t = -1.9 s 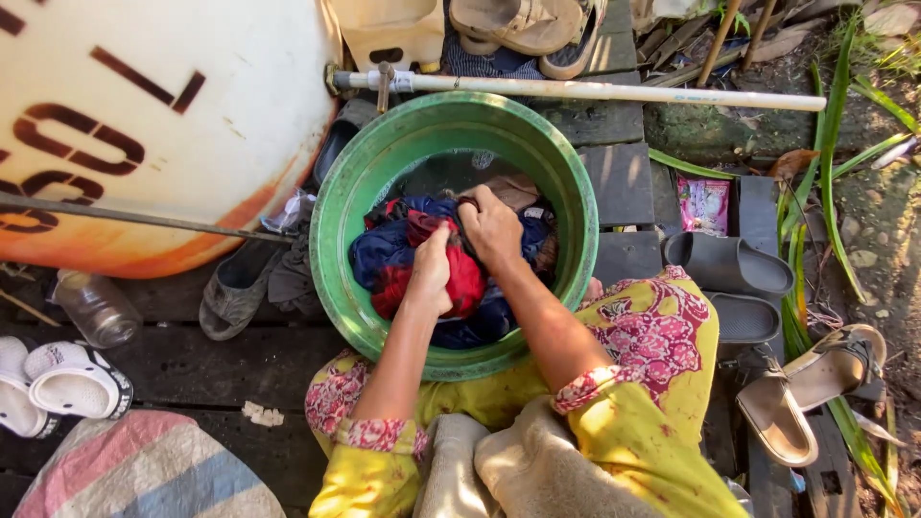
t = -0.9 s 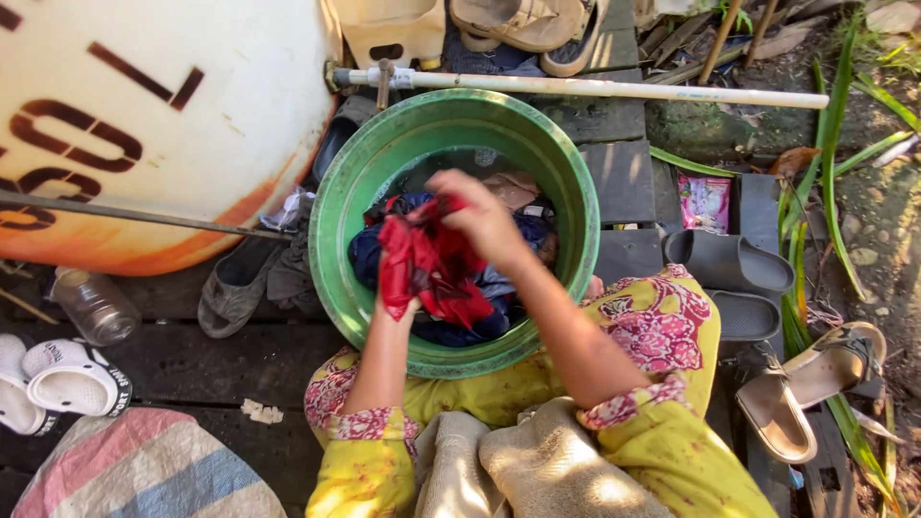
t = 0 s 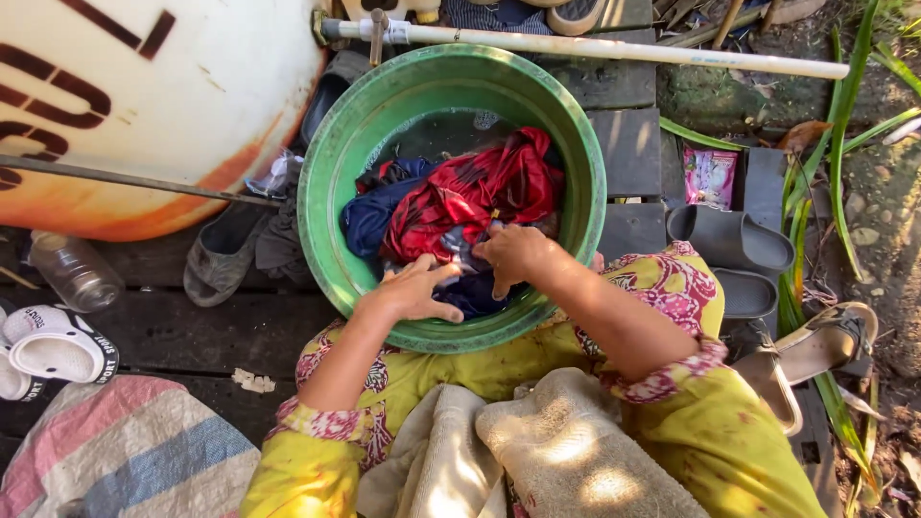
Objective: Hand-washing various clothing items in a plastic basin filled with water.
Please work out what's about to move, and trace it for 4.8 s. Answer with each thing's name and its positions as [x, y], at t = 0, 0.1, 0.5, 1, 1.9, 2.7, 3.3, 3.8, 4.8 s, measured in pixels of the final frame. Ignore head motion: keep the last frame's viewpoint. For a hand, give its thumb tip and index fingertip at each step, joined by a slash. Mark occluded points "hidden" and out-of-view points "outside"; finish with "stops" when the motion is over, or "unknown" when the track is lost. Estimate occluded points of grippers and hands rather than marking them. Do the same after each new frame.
red garment with black trim: [468, 190] [468, 190] [468, 190] [468, 190] [440, 200] [429, 228] [441, 234] [491, 206] [491, 206]
gray and white patterned garment: [460, 250] [462, 245] [469, 240] [466, 187] [469, 273] stops
left hand: [460, 315]/[460, 283] [457, 321]/[457, 258] [421, 280]/[435, 262] [433, 212]/[433, 199] [449, 272]/[426, 210] [407, 218]/[394, 192] [410, 202]/[400, 181] [435, 271]/[439, 242] [471, 195]/[435, 147]
right hand: [500, 300]/[478, 272] [499, 291]/[476, 244] [509, 219]/[501, 206] [527, 75]/[525, 68] [487, 257]/[457, 221] [439, 217]/[421, 188] [460, 192]/[452, 178] [437, 155]/[420, 147] [441, 112]/[428, 102]

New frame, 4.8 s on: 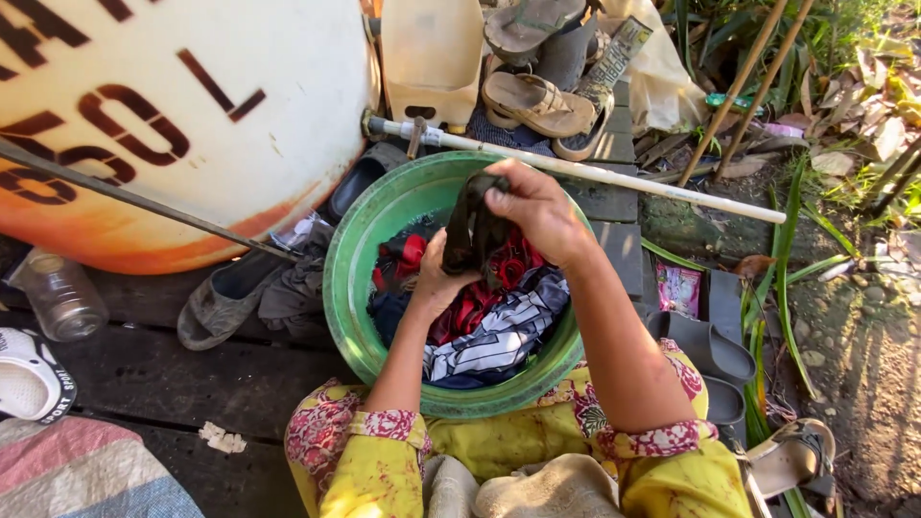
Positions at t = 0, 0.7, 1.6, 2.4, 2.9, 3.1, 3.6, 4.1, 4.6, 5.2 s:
dark olive garment: [472, 223] [464, 212] [440, 225] [488, 207] stops
tan garment: [416, 250] [416, 250] [416, 250] [447, 235] [447, 216] [461, 200] [429, 220] [446, 248] [434, 220] [434, 225]
left hand: [481, 274]/[455, 229] [442, 246]/[458, 248] [440, 249]/[451, 256] [415, 252]/[403, 251] [462, 259]/[447, 235] [448, 257]/[447, 244] [377, 221]/[396, 223] [426, 233]/[441, 240] [435, 262]/[426, 248] [366, 213]/[374, 212]
right hand: [484, 203]/[473, 195] [472, 223]/[474, 238] [455, 234]/[461, 251] [472, 260]/[470, 258] [463, 228]/[469, 233] [508, 193]/[502, 196] [465, 242]/[455, 215] [469, 218]/[474, 224] [474, 239]/[478, 235] [457, 235]/[459, 234]

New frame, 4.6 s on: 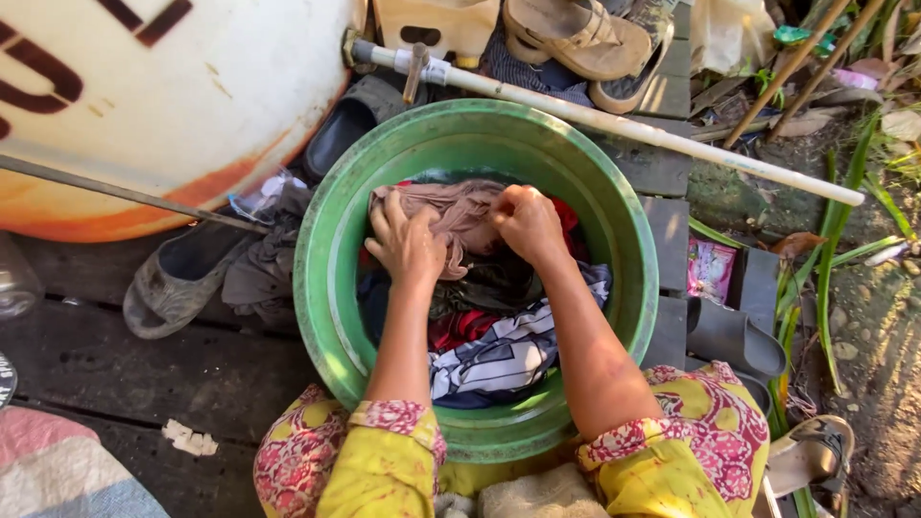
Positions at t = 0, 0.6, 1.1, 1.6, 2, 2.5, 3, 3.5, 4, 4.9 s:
red garment with black trim: [564, 223] [564, 223] [564, 223] [564, 223] [564, 223] [564, 223] [564, 223] [564, 223] [564, 223] [464, 285]
tan garment: [453, 216] [433, 232] [478, 265] [479, 211] [448, 222] [478, 241] [404, 237] [456, 238] [475, 258] [507, 227]
left hand: [445, 239]/[433, 222] [357, 184]/[367, 181] [445, 210]/[464, 212] [460, 253]/[429, 225] [374, 189]/[389, 187] [441, 203]/[454, 211] [467, 214]/[453, 176] [415, 190]/[431, 187] [469, 224]/[466, 218] [457, 260]/[435, 209]
right hand: [494, 213]/[499, 207] [472, 206]/[475, 204] [468, 199]/[474, 209] [514, 192]/[517, 165] [491, 210]/[489, 196] [474, 210]/[479, 198] [496, 230]/[514, 184] [498, 188]/[497, 171] [532, 194]/[531, 188] [497, 271]/[488, 244]

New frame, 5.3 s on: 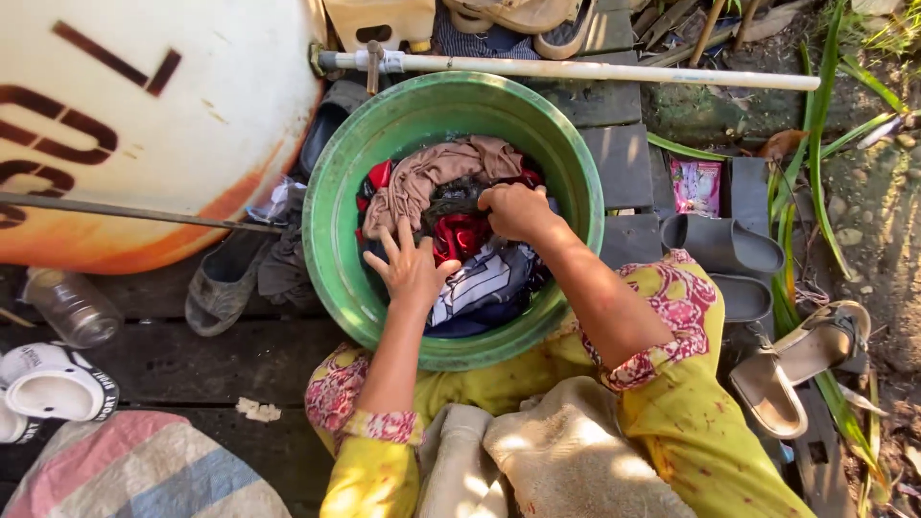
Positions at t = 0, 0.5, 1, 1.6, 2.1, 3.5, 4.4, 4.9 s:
red garment with black trim: [460, 235] [450, 205] [442, 225] [454, 253] [466, 243] [412, 192] stops
gray and white patterned garment: [475, 282] [475, 282] [475, 282] [475, 282] [475, 282] [503, 271] [498, 265] [512, 282]
left hand: [458, 261]/[425, 241] [399, 178]/[404, 177] [392, 216]/[418, 211] [420, 219]/[421, 218] [471, 239]/[467, 225] [477, 269]/[473, 267] [472, 252]/[465, 256] [482, 278]/[475, 270]
right hand: [495, 216]/[483, 207] [490, 216]/[481, 168] [491, 185]/[477, 156] [479, 229]/[475, 202] [514, 222]/[488, 200] [501, 244]/[486, 223] [472, 205]/[487, 204] [511, 250]/[481, 225]

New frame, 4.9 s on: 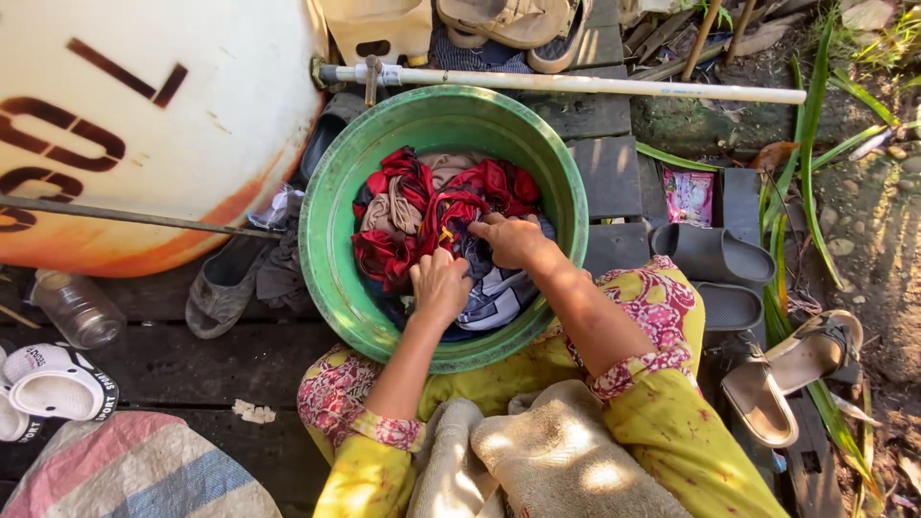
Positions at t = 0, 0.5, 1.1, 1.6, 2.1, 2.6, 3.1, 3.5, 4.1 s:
gray and white patterned garment: [497, 281] [441, 231] [460, 238] [485, 246] [472, 238] [473, 244] [467, 274] stops
brown and red plaid cloth: hidden hidden hidden hidden [528, 244] [494, 151] [425, 233] [423, 239] [457, 269]
left hand: [468, 278]/[462, 269] [345, 208]/[345, 213] [409, 200]/[419, 213] [449, 238]/[433, 215] [444, 283]/[448, 244] [457, 290]/[456, 250] [373, 238]/[375, 228] [410, 237]/[398, 231] [434, 211]/[452, 220]
right hand: [498, 251]/[470, 227] [505, 178]/[503, 185] [489, 175]/[482, 166] [508, 173]/[519, 173] [534, 246]/[540, 245] [508, 92]/[520, 90] [457, 210]/[461, 205] [452, 227]/[437, 204] [441, 183]/[446, 196]

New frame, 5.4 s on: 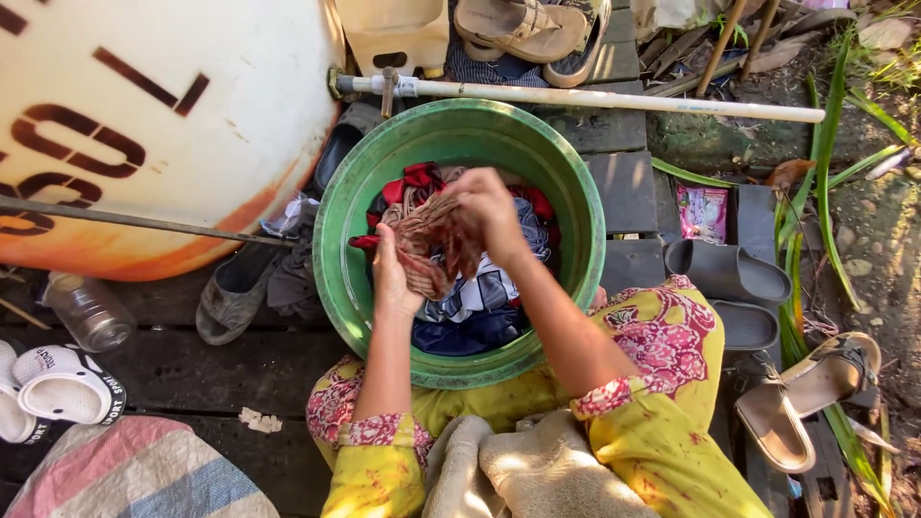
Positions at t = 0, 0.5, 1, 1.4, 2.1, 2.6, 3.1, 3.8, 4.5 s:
brown and red plaid cloth: [432, 237] [471, 238] [449, 248] [427, 244] [446, 263] [459, 241] [445, 251] [438, 244] [404, 220]
left hand: [379, 222]/[409, 211] [423, 213]/[444, 223] [445, 277]/[420, 270] [373, 229]/[404, 240] [408, 246]/[405, 246] [435, 253]/[432, 252] [434, 233]/[426, 227] [418, 228]/[424, 207] [262, 203]/[260, 200]
right hand: [468, 201]/[467, 182] [442, 213]/[442, 213] [455, 242]/[451, 218] [450, 224]/[444, 200] [487, 232]/[492, 227] [490, 220]/[492, 213] [472, 232]/[469, 224] [447, 239]/[449, 225] [552, 157]/[540, 150]

